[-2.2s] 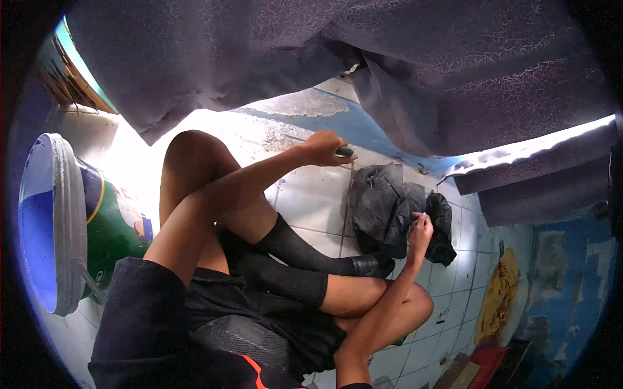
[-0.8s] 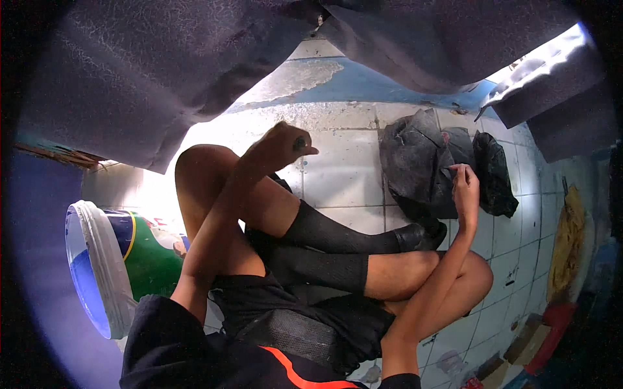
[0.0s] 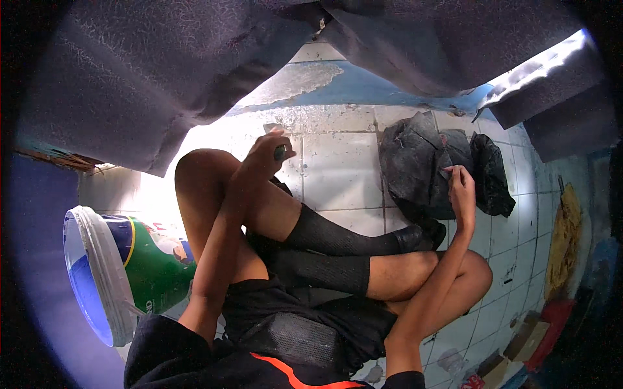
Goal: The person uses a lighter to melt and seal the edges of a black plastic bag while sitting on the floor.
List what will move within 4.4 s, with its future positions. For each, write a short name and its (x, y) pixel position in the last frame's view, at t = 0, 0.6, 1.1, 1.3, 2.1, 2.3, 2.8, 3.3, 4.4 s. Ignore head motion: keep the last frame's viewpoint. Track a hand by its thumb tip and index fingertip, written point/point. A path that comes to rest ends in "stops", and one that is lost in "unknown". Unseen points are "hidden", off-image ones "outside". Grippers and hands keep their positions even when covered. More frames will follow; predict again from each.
metal scraper with green handle: (277, 144) (266, 136) (261, 140) (268, 131) (271, 122) (277, 118) (264, 118) (349, 146) (357, 160)
left hand: (292, 152)/(289, 147) (286, 139)/(286, 137) (283, 141)/(282, 138) (287, 135)/(289, 133) (297, 127)/(299, 126) (296, 122)/(298, 122) (283, 112)/(281, 120) (371, 175)/(358, 168) (357, 165)/(363, 156)
right hand: (456, 166)/(447, 172) (454, 167)/(446, 172) (449, 163)/(441, 168) (452, 166)/(444, 171) (455, 167)/(447, 173) (455, 169)/(447, 174) (450, 164)/(442, 169) (456, 168)/(447, 173) (433, 164)/(429, 171)

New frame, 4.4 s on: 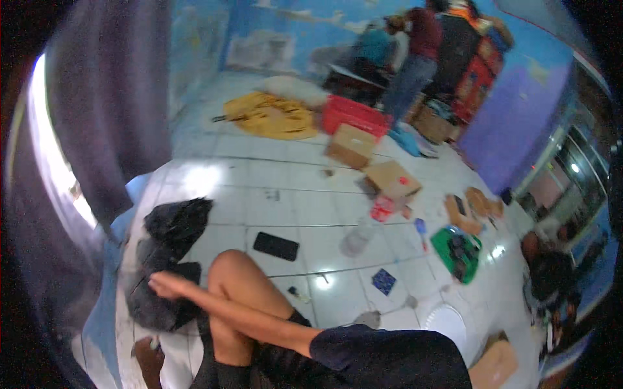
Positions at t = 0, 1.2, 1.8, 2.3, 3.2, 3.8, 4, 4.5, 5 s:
metal scraper with green handle: (154, 344) hidden (125, 353) (112, 351) (112, 359) (121, 362) (128, 353) (128, 358) (117, 356)
left hand: (158, 344)/(151, 339) (144, 342)/(134, 340) (106, 331)/(113, 341) (132, 337)/(123, 346) (131, 346)/(130, 358) (140, 348)/(136, 357) (138, 343)/(134, 354) (147, 343)/(142, 352) (143, 344)/(136, 351)
right hand: (152, 284)/(159, 287) (157, 280)/(152, 273) (153, 282)/(154, 277) (155, 280)/(154, 274) (156, 282)/(155, 277) stops

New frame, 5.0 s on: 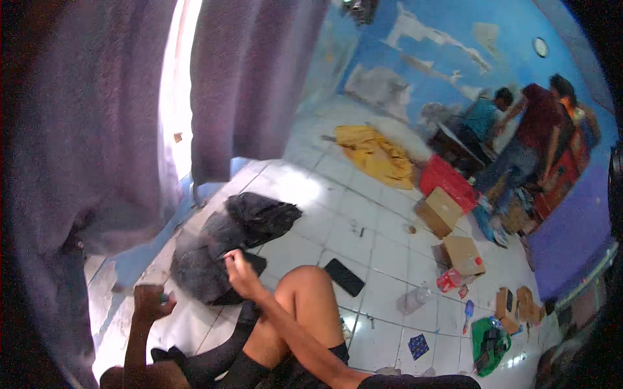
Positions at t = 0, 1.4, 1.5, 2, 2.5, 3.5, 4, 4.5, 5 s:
metal scraper with green handle: (139, 293) (143, 293) (145, 294) (142, 303) (146, 292) (174, 296) (150, 290) (166, 290) (157, 287)
left hand: (175, 300)/(163, 300) (177, 298)/(166, 300) (177, 299)/(166, 302) (168, 297)/(160, 302) (183, 302)/(170, 302) (211, 310)/(196, 304) (188, 302)/(171, 298) (208, 301)/(190, 295) (195, 293)/(182, 290)

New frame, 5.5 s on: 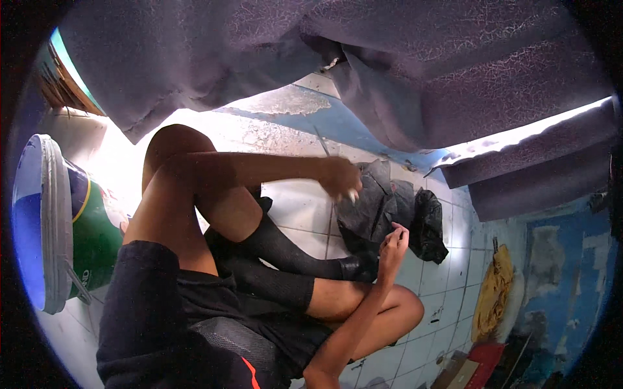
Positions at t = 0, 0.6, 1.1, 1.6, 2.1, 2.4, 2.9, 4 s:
metal scraper with green handle: (329, 159) (336, 164) (322, 151) (328, 157) (323, 152) (317, 155) (321, 162) (305, 147)
left hand: (334, 197)/(344, 192) (340, 197)/(347, 194) (326, 176)/(333, 171) (333, 186)/(341, 184) (323, 172)/(329, 165) (315, 171)/(319, 168) (325, 183)/(326, 177) (304, 177)/(307, 173)

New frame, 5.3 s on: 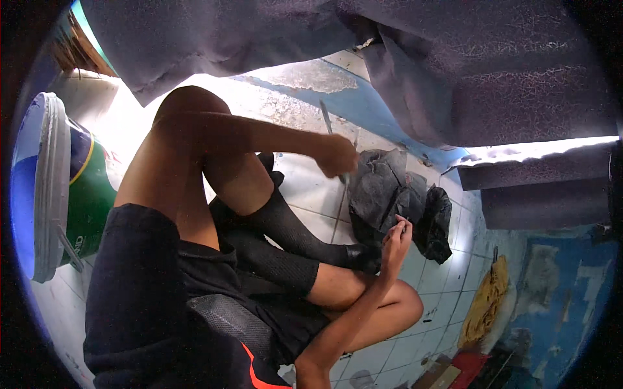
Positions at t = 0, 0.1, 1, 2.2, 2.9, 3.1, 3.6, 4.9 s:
metal scraper with green handle: (331, 136) (328, 138) (327, 136) (325, 131) (322, 115) (332, 144) (326, 126) (338, 144)
left hand: (330, 166)/(333, 162) (329, 167)/(331, 162) (326, 165)/(329, 160) (329, 158)/(333, 156) (326, 155)/(332, 152) (331, 170)/(334, 165) (329, 156)/(334, 153) (336, 174)/(344, 170)

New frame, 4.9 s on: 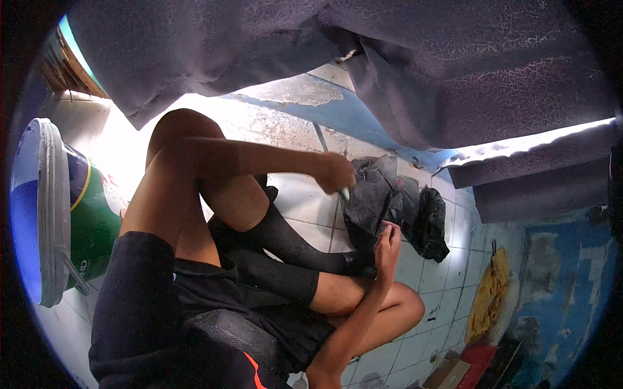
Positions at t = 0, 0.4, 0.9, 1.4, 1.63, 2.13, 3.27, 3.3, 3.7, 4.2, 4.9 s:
metal scraper with green handle: (327, 155) (341, 163) (325, 142) (335, 151) (347, 166) (323, 134) (344, 171) (341, 170) (321, 137) (336, 159) (335, 159)
left hand: (328, 183)/(336, 179) (338, 184)/(346, 178) (330, 175)/(338, 170) (338, 187)/(344, 182) (345, 197)/(352, 191) (330, 172)/(337, 169) (339, 202)/(351, 197) (338, 197)/(348, 191) (332, 181)/(341, 170) (340, 196)/(347, 186) (337, 193)/(344, 186)

